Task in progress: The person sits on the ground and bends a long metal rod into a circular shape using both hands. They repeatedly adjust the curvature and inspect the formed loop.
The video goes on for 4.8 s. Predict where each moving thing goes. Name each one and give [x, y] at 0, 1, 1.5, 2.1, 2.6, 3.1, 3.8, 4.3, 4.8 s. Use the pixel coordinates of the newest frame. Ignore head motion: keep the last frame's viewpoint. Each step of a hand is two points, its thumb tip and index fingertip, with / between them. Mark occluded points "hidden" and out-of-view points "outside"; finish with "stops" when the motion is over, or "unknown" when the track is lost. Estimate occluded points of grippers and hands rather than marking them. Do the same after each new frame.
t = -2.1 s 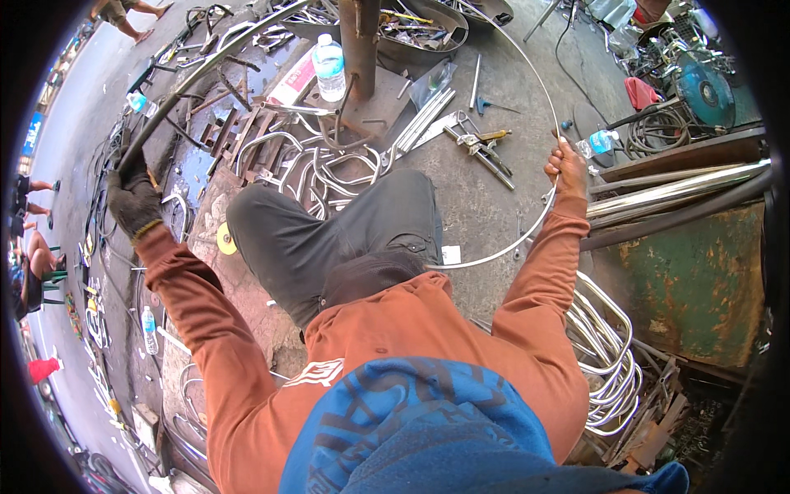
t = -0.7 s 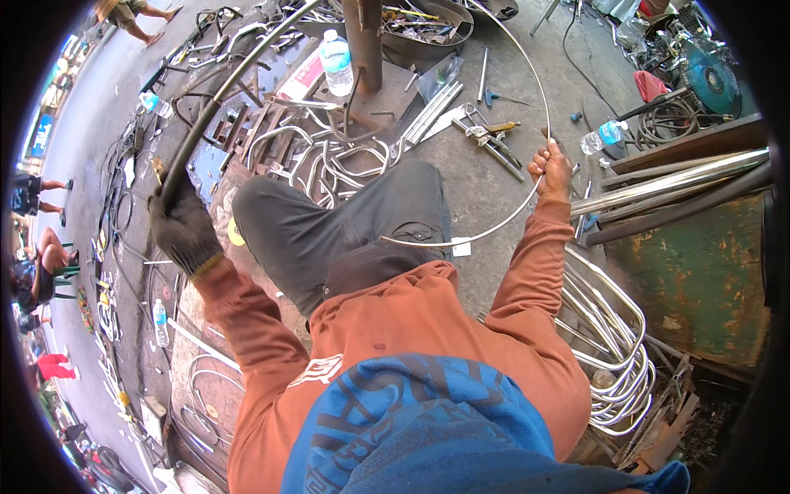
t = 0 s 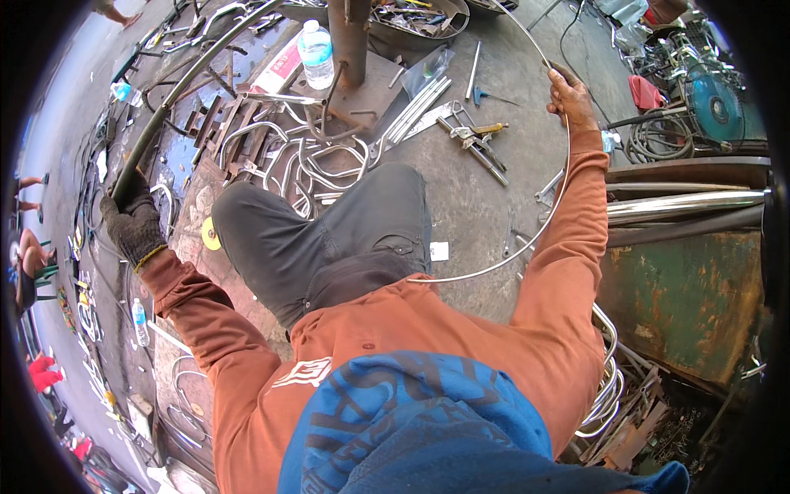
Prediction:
long curved silver metal rod: [544, 59] [535, 108] [544, 97] [521, 125] [540, 122] [539, 131] [547, 120] stops
short dark steel pipe: [141, 148] [159, 155] [126, 132] [112, 121] [129, 82] [134, 72] [131, 110] [138, 141] [131, 109]
left hand: [111, 191]/[118, 180] [119, 208]/[129, 186] [93, 168]/[101, 151] [80, 160]/[89, 141] [97, 110]/[106, 96] [104, 99]/[112, 84] [97, 147]/[106, 127] [109, 178]/[118, 164] [97, 145]/[106, 128]
right hand: [551, 71]/[544, 70] [536, 107]/[530, 100] [557, 112]/[550, 106] [526, 129]/[521, 124] [540, 130]/[535, 122] [542, 140]/[537, 130] [551, 121]/[547, 118] [548, 119]/[544, 117] [548, 134]/[543, 131]

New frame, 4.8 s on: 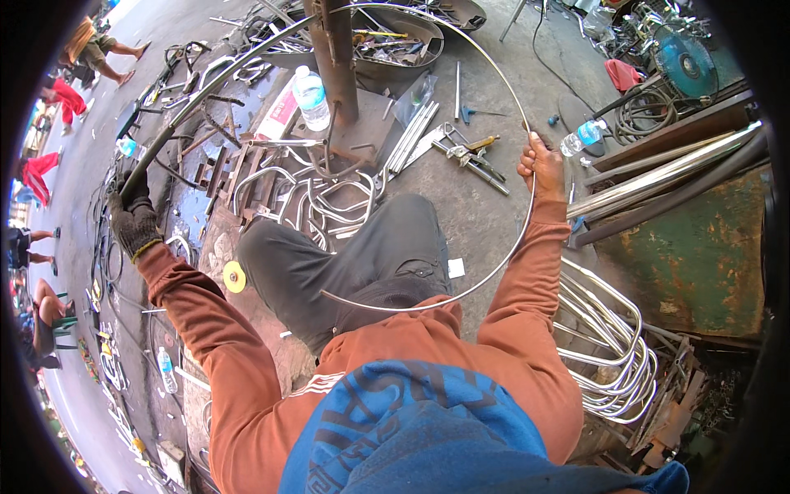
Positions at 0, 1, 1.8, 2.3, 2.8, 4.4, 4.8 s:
long curved silver metal rod: [526, 121] [526, 131] [524, 147] [521, 96] [520, 106] [525, 120] [518, 137]
short dark steel pipe: [146, 161] [138, 157] [161, 183] [156, 180] [146, 173] [146, 174] [146, 152]
left hand: [115, 194]/[122, 178] [108, 178]/[116, 170] [127, 233]/[135, 213] [125, 218]/[131, 205] [124, 202]/[126, 187] [123, 201]/[128, 193] [132, 175]/[131, 168]
right hand: [532, 134]/[527, 132] [531, 140]/[528, 141] [525, 145]/[517, 136] [525, 102]/[515, 95] [526, 114]/[520, 105] [525, 121]/[520, 114] [523, 139]/[521, 144]

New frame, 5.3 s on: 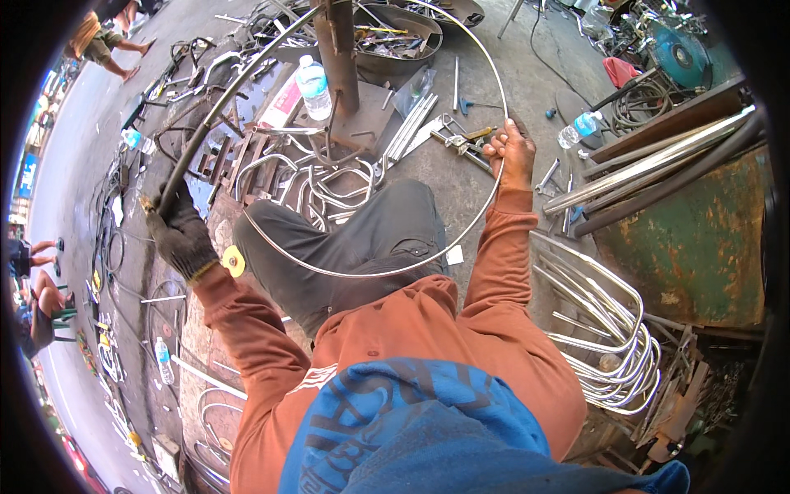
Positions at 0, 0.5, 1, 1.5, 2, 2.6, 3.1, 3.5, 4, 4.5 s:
long curved silver metal rod: [506, 116] [509, 118] [503, 135] [507, 129] [504, 130] [503, 129] [498, 129] [504, 123] [507, 121] [504, 102]
short dark steel pipe: [183, 165] [157, 156] [156, 118] [157, 122] [151, 128] [150, 130] [146, 134] [152, 149] [162, 167] [159, 167]
left hand: [143, 203]/[152, 188] [128, 184]/[133, 174] [125, 142]/[132, 130] [125, 145]/[132, 132] [122, 152]/[129, 139] [127, 151]/[132, 140] [121, 155]/[129, 142] [120, 185]/[128, 169] [130, 211]/[138, 193] [129, 202]/[137, 185]
right hand: [510, 121]/[508, 120] [516, 126]/[512, 130] [508, 142]/[505, 145] [511, 139]/[508, 141] [507, 140]/[504, 131] [506, 140]/[503, 147] [505, 140]/[500, 142] [510, 131]/[508, 139] [515, 119]/[500, 115] [502, 62]/[495, 56]

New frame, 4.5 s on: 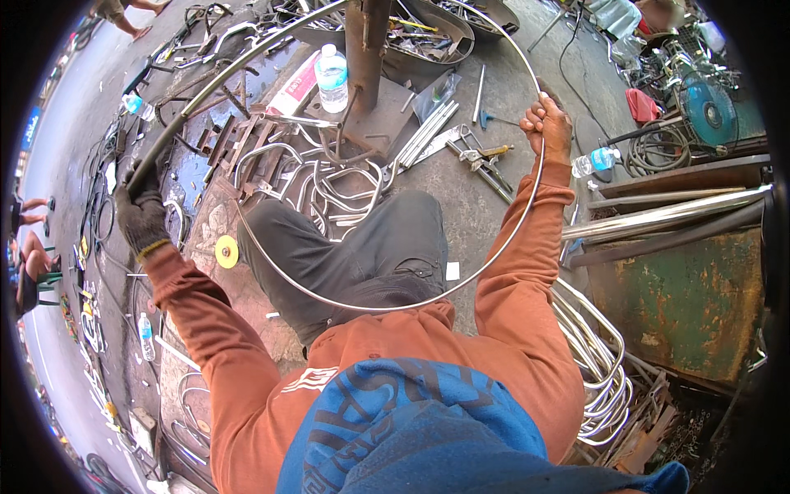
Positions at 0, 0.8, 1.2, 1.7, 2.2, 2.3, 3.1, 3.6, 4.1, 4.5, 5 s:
long curved silver metal rod: [542, 148] [530, 174] [530, 170] [530, 163] [522, 177] [518, 181] [511, 187] [515, 189] [510, 192] stops
short dark steel pipe: [156, 151] [152, 114] [148, 130] [163, 158] [148, 130] [151, 125] [173, 174] [138, 153] [151, 164] [152, 150] [154, 147]
left hand: [120, 188]/[130, 170] [117, 143]/[127, 128] [114, 160]/[121, 141] [127, 197]/[132, 183] [116, 159]/[122, 145] [117, 156]/[123, 142] [131, 220]/[140, 197] [107, 186]/[116, 172] [118, 193]/[127, 182] [125, 181]/[130, 169] [122, 179]/[129, 165]
right hand: [542, 95]/[537, 87] [541, 113]/[540, 114] [538, 110]/[538, 116] [534, 108]/[530, 98] [537, 123]/[535, 110] [535, 124]/[534, 111] [530, 124]/[529, 112] [540, 132]/[536, 144] [536, 139]/[535, 126] stops

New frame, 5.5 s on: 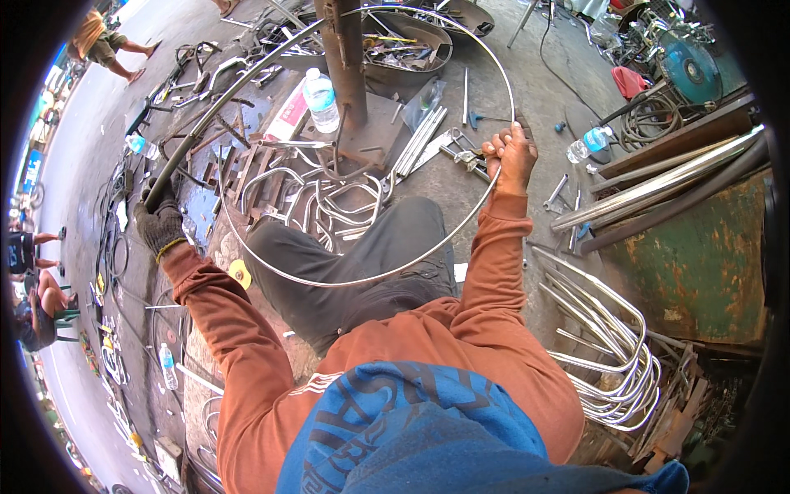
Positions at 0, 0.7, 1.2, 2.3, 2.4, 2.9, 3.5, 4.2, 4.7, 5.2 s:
long curved silver metal rod: [495, 179] [484, 182] [480, 183] [461, 214] [461, 213] [437, 216] [433, 223] [440, 223] [416, 237] [397, 255]
short dark steel pipe: [169, 169] [170, 179] [183, 196] hidden hidden hidden hidden hidden hidden hidden
left hand: [140, 201]/[147, 189] [139, 221]/[146, 201] [150, 247]/[160, 225] [262, 383]/[259, 388] [273, 380]/[269, 384] [226, 237]/[233, 230] [195, 223]/[198, 213] [233, 234]/[235, 226] [172, 230]/[176, 212] [243, 148]/[224, 26]
right hand: [515, 122]/[514, 126] [506, 127]/[506, 111] [505, 128]/[503, 123] [502, 147]/[496, 131] [499, 150]/[494, 135] [488, 157]/[488, 144] [482, 148]/[479, 135] [504, 128]/[497, 110] [466, 148]/[458, 141] [414, 156]/[409, 159]

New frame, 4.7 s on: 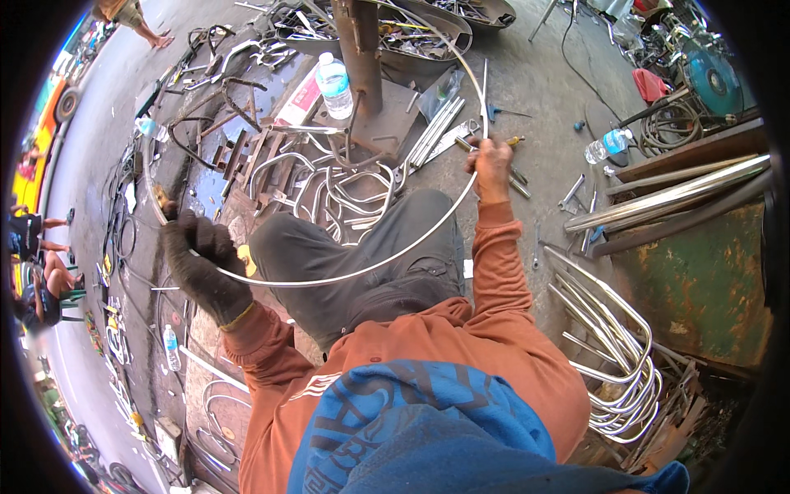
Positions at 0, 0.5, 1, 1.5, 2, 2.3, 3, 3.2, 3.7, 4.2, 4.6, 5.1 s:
long curved silver metal rod: [426, 235] [405, 252] [384, 206] [396, 245] [383, 227] [427, 225] [318, 209] [358, 218] [376, 238] [377, 249] [380, 268] [376, 278]
left hand: [171, 221]/[176, 202] [208, 160]/[197, 11] [619, 195]/[645, 138] [189, 220]/[185, 205] [208, 193]/[218, 188] [236, 185]/[242, 170] [210, 76]/[211, 41] [144, 198]/[150, 188] [184, 198]/[188, 190] [182, 231]/[184, 214] [187, 265]/[187, 247] [185, 281]/[184, 261]
right hand: [483, 142]/[475, 135] [428, 147]/[423, 150] [370, 151]/[367, 154] [508, 120]/[497, 109] [502, 113]/[492, 107] [537, 125]/[532, 119] [354, 57]/[329, 36] [503, 30]/outside [509, 86]/[499, 78] [485, 65]/[476, 54] [471, 63]/[461, 54] [464, 62]/[454, 56]

